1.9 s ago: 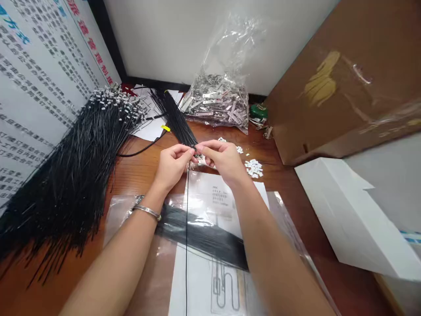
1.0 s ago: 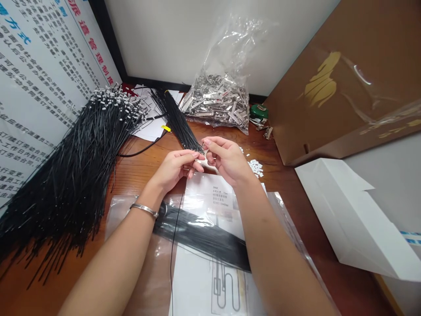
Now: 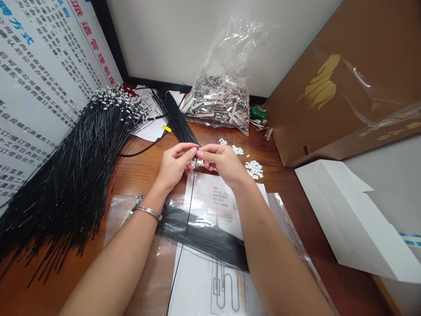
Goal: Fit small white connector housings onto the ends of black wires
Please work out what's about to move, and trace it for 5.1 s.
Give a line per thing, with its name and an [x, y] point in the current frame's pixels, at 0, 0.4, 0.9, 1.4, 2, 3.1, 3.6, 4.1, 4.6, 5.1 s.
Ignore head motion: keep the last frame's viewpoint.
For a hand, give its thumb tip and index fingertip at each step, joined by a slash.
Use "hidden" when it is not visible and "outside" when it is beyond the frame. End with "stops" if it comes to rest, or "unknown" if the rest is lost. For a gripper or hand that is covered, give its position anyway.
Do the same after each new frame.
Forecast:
thin black wire: [187, 226] [186, 227] [185, 225] [185, 226] [181, 225] [180, 228] [180, 228] [178, 229] stops
right hand: [196, 154]/[198, 156] [194, 155]/[196, 156] [198, 149]/[201, 147] [200, 148]/[202, 146] [198, 147]/[199, 146] [200, 146]/[196, 143] [197, 146]/[200, 147] stops

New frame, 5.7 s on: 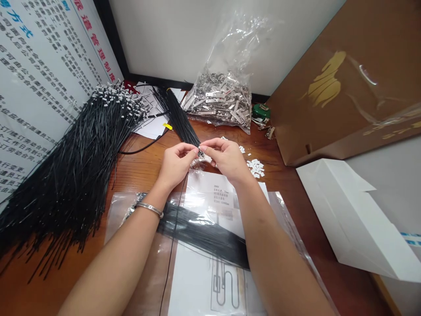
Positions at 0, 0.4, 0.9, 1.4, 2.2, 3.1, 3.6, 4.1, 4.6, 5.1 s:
thin black wire: [175, 226] [171, 227] [167, 227] [164, 227] [162, 227] [163, 226] [162, 226] stops

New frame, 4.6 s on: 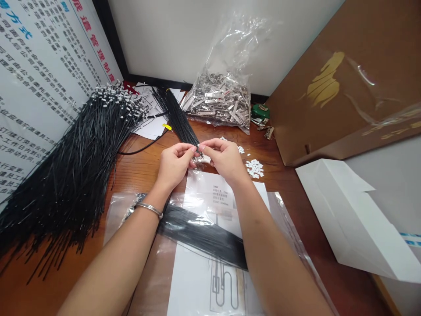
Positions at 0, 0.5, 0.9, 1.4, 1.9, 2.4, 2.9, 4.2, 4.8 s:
thin black wire: [159, 226] [159, 227] [159, 226] [159, 226] [156, 226] [157, 226] [197, 215] [191, 152] [186, 147]
left hand: [197, 147]/[196, 150] [198, 149]/[197, 153] [200, 149]/[199, 151] [202, 150]/[201, 152] [203, 152]/[201, 155] [203, 150]/[201, 154] [215, 167]/[218, 157] [191, 142]/[191, 147] [190, 141]/[197, 147]
right hand: [199, 146]/[199, 148] [204, 142]/[203, 144] [199, 144]/[199, 145] [200, 142]/[205, 147] [207, 140]/[204, 141] [203, 137]/[202, 145] [223, 126]/[219, 135] [206, 150]/[202, 152] [196, 151]/[195, 155]

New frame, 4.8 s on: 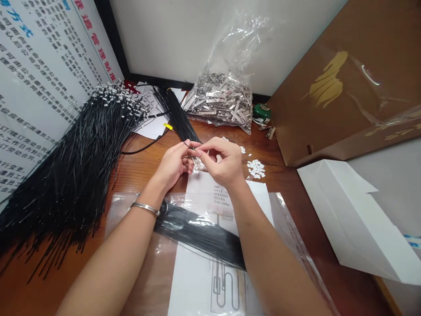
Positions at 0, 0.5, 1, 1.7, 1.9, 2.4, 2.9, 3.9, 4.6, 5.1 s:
thin black wire: [187, 147] [170, 146] [165, 184] [201, 231] [212, 229] [186, 228] [179, 228] [185, 223] [196, 225] [173, 226]
left hand: [191, 141]/[198, 147] [199, 139]/[196, 154] [215, 165]/[210, 164] [214, 160]/[197, 168] [214, 163]/[195, 170] [210, 155]/[196, 171] [206, 152]/[202, 166] [212, 160]/[203, 164] [212, 161]/[206, 169] [207, 164]/[202, 169]
right hand: [198, 151]/[196, 155] [204, 143]/[206, 146] [211, 135]/[213, 137] [199, 145]/[200, 146] [199, 146]/[200, 147] [206, 139]/[208, 141] [205, 140]/[207, 141] [207, 139]/[208, 139] [207, 138]/[209, 140] [210, 140]/[209, 140]

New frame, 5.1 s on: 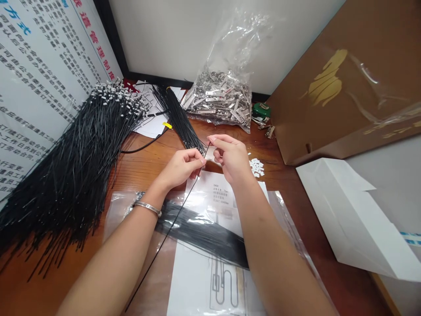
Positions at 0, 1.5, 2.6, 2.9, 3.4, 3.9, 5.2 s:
thin black wire: [173, 224] [159, 230] [158, 231] [157, 230] [158, 230] [159, 230] [159, 227]
pile of small white connector housings: [257, 167] [256, 163] [230, 153] [230, 152] [222, 150] [221, 150] [225, 150]
left hand: [206, 162]/[201, 168] [197, 144]/[200, 149] [199, 143]/[201, 149] stops
right hand: [209, 139]/[209, 138] [223, 145]/[214, 141] [256, 128]/[232, 134] [251, 125]/[228, 135] [233, 130]/[218, 135] [226, 139]/[214, 149] [226, 151]/[219, 150]

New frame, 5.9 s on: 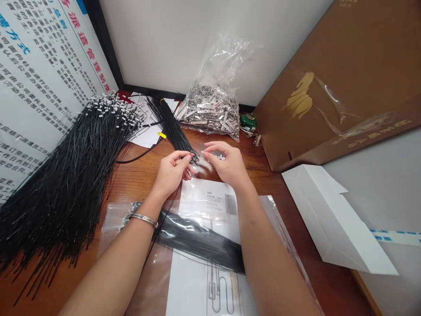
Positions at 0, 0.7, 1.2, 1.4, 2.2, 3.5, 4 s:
small white connector housing: [202, 153] [193, 154] stops
right hand: [204, 154]/[202, 156] [193, 154]/[196, 153] [193, 155]/[193, 154] [192, 155]/[192, 154] [192, 157]/[194, 156] stops

